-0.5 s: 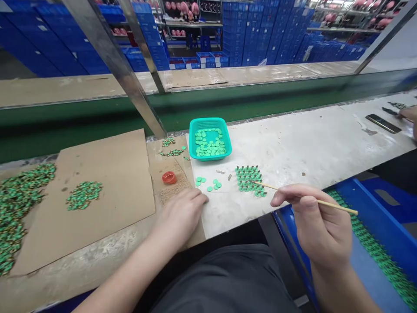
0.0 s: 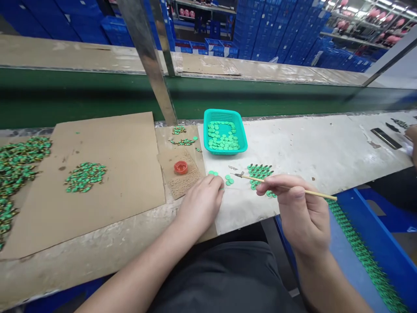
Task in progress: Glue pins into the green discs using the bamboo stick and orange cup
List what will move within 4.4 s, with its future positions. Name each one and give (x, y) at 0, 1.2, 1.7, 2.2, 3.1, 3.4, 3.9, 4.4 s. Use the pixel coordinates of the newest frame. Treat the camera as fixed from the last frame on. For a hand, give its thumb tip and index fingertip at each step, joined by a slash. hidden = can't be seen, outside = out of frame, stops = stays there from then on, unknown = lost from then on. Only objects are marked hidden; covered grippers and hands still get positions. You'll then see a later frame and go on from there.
bamboo stick: (287, 186) (193, 152) (194, 153) (194, 152) (207, 213) (205, 212) (202, 209) (188, 142)
left hand: (215, 192)/(217, 195) (178, 240)/(189, 227) unknown
right hand: (291, 186)/(266, 183) (172, 161)/(180, 172) (173, 162)/(180, 173) (171, 162)/(179, 173) (184, 216)/(186, 221) (182, 214)/(185, 221) (185, 211)/(184, 216) (168, 158)/(180, 170)

